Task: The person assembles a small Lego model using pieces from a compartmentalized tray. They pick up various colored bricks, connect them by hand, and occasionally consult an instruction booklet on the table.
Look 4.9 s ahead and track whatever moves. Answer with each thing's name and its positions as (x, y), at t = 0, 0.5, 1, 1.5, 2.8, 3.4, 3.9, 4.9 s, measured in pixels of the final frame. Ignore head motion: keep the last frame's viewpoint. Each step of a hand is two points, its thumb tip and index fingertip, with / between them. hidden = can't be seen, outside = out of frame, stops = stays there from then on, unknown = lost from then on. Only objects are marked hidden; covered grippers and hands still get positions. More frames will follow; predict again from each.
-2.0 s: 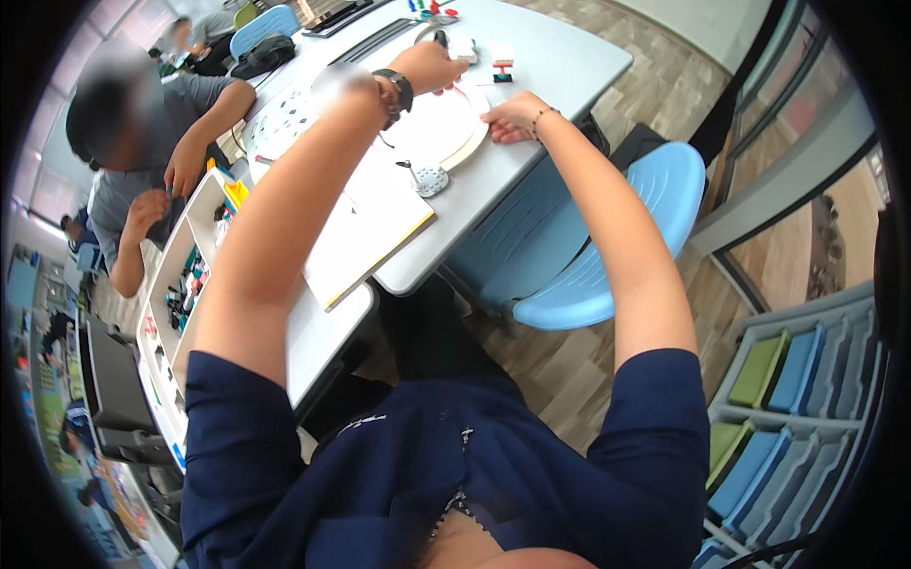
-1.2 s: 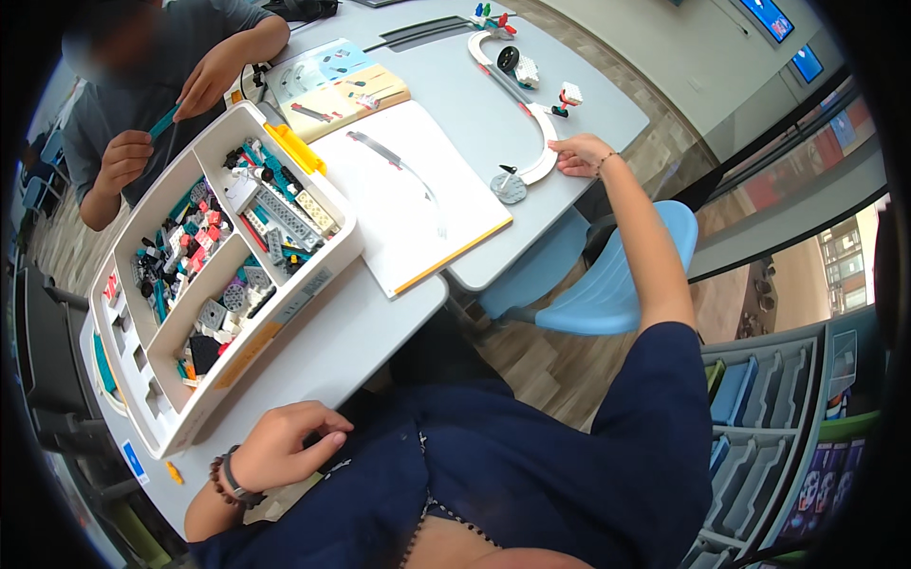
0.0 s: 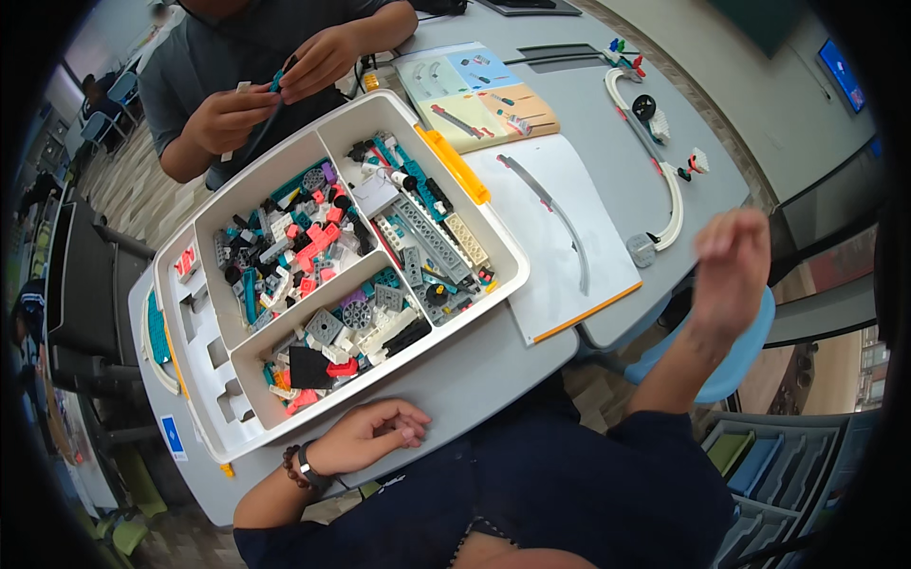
left hand: (412, 433)/(425, 422) (405, 432)/(419, 424) (401, 435)/(421, 429) (399, 429)/(423, 426) (396, 432)/(417, 428) (402, 432)/(424, 427) (399, 426)/(421, 422) (172, 277)/(161, 254)
right hand: (754, 240)/(732, 218) outside (494, 524)/(444, 540) (504, 484)/(422, 487) (495, 184)/(505, 130) (507, 169)/(529, 131) (510, 164)/(529, 133) (521, 145)/(519, 129)

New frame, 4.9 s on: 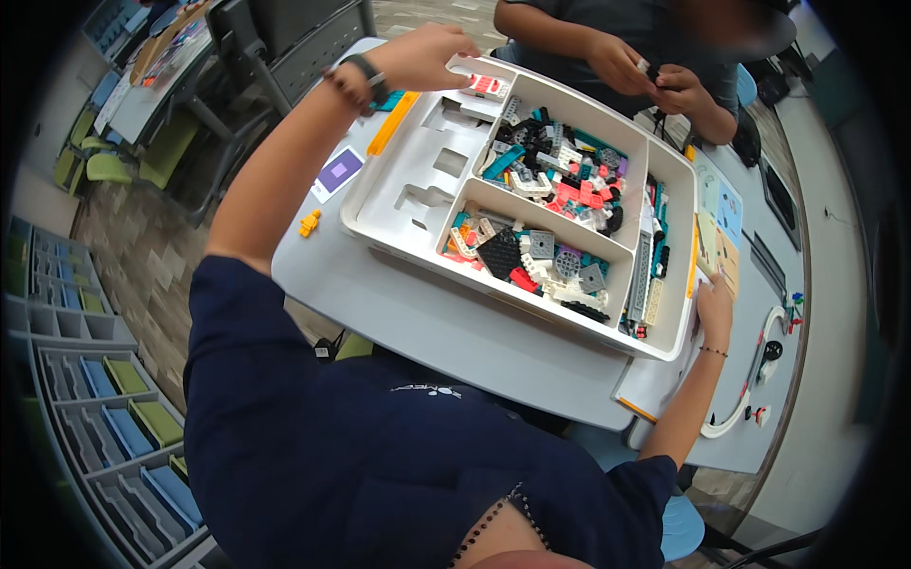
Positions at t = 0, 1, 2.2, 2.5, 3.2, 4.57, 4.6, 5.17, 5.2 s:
coral and white Lego block assembly: (485, 85) outside (594, 70) (484, 9) (485, 4) (494, 25) (494, 25) (517, 32) (520, 32)
left hand: (467, 79)/(473, 57) outside (491, 22)/(601, 46) outside outside outside/(495, 2) outside/(494, 3) (449, 8)/(496, 7) (452, 7)/(499, 8)
right hand: (706, 285)/(712, 275) (690, 286)/(710, 278) (695, 297)/(711, 284) (725, 291)/(740, 267) (687, 345)/(665, 319) (680, 249)/(666, 246) (671, 250)/(656, 249) (653, 249)/(633, 236) (652, 252)/(631, 241)

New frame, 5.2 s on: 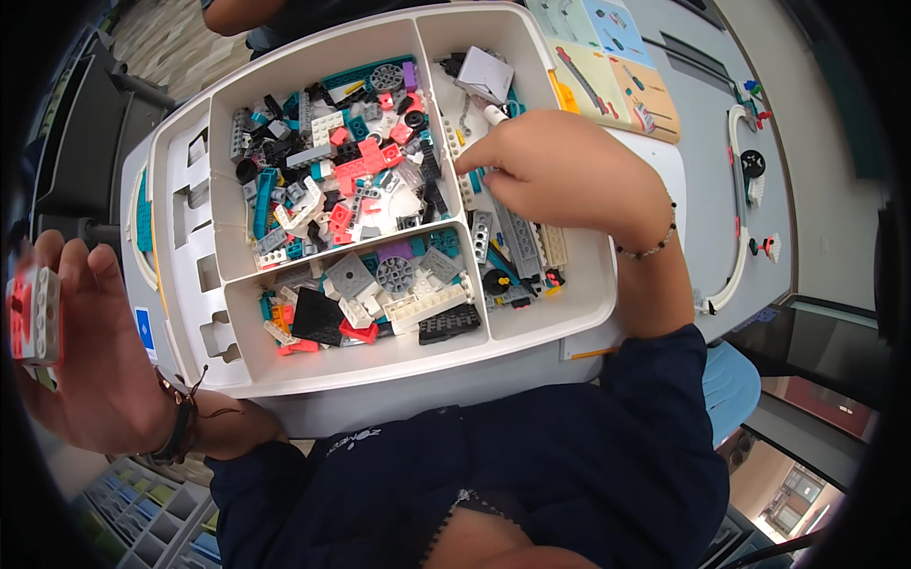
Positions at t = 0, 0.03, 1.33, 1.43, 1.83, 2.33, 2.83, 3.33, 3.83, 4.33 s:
coral and white Lego block assembly: (34, 316) (33, 317) (33, 311) (34, 306) (34, 308) (36, 307) (38, 304) (39, 301) (41, 301) (153, 373)
long black Lego axle: hidden hidden (445, 137) (448, 148) (456, 185) (678, 128) (665, 132) (658, 135) (659, 135) (731, 149)
right hand: (511, 168)/(476, 162) (511, 174)/(477, 170) (470, 204)/(470, 165) (468, 206)/(470, 167) (462, 178)/(469, 159) (707, 139)/(705, 136) (691, 145)/(692, 143) (685, 140)/(685, 137) (687, 141)/(686, 137) (766, 166)/(768, 158)

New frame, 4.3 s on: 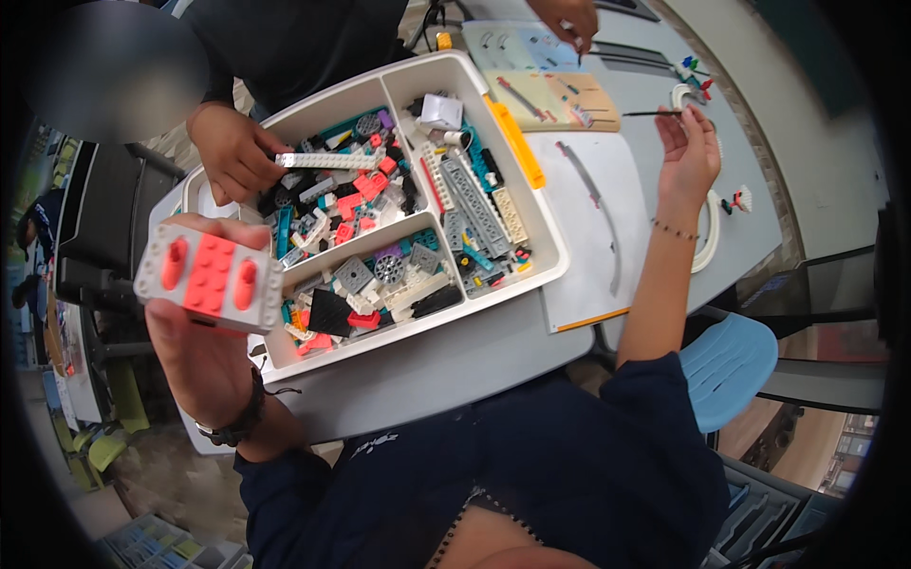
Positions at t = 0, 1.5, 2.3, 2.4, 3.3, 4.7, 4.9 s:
coral and white Lego block assembly: (209, 276) (371, 249) (371, 238) (375, 237) (391, 260) (337, 212) (338, 215)
long black Lego axle: (653, 112) (489, 258) (511, 249) (509, 260) hidden hidden hidden
left hand: (145, 313)/(201, 215) (317, 244)/(368, 207) (324, 222)/(365, 201) (330, 224)/(370, 203) (386, 256)/(376, 198) (297, 200)/(347, 180) (292, 205)/(347, 187)
right hand: (688, 114)/(688, 106) (530, 196)/(515, 174) (518, 208)/(500, 186) (493, 218)/(471, 198) (450, 269)/(447, 256) (385, 199)/(374, 190) (379, 214)/(379, 201)

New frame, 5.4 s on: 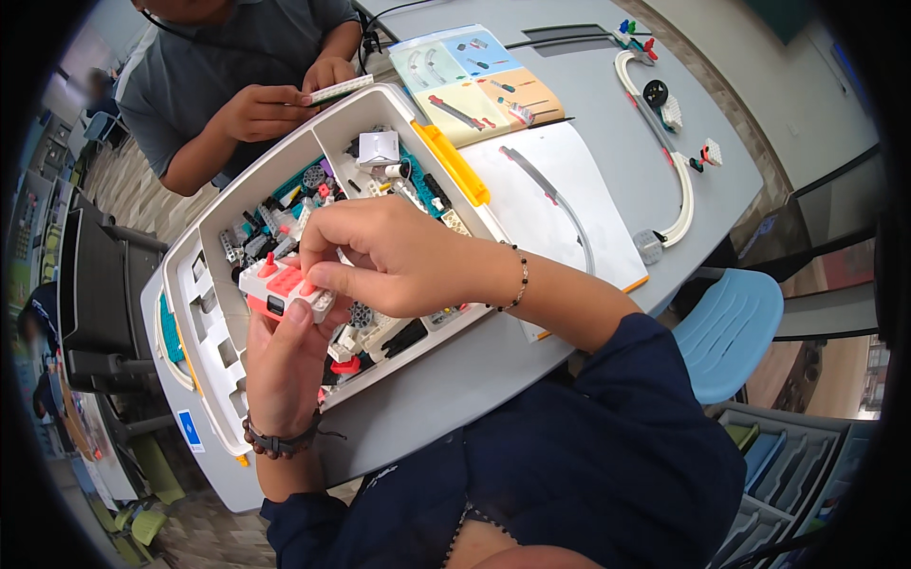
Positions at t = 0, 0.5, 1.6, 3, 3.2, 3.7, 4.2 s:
coral and white Lego block assembly: (288, 290) (282, 296) (288, 289) (291, 293) (290, 293) (298, 304) (319, 326)
left hand: (294, 305)/(299, 255) (290, 316)/(286, 260) (299, 304)/(304, 248) (301, 309)/(298, 258) (300, 309)/(299, 261) (313, 326)/(309, 270) (359, 365)/(326, 278)
right hand: (324, 281)/(325, 270) (319, 289)/(325, 276) (339, 270)/(324, 263) (564, 127)/(536, 120) (559, 126)/(535, 119) (461, 173)/(458, 163) (388, 340)/(387, 323)

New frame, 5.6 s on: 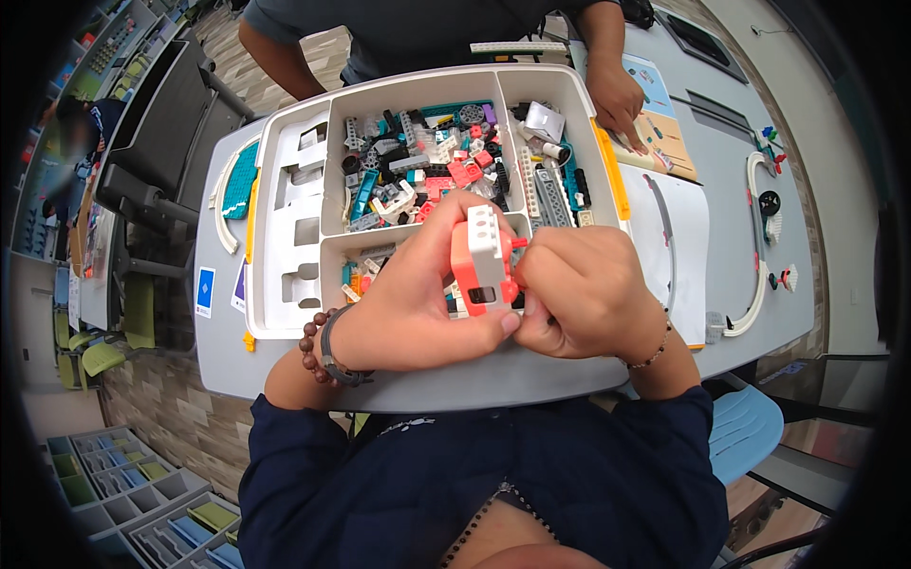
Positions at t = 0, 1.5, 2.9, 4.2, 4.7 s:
coral and white Lego block assembly: (485, 262) (446, 194) (434, 169) (385, 150) (400, 151)
left hand: (510, 324)/(507, 223) (440, 203)/(462, 171) (426, 185)/(465, 158) (334, 159)/(418, 125) (361, 157)/(430, 128)
right hand: (527, 298)/(548, 283) (523, 197)/(525, 195) (546, 202)/(544, 200) stops

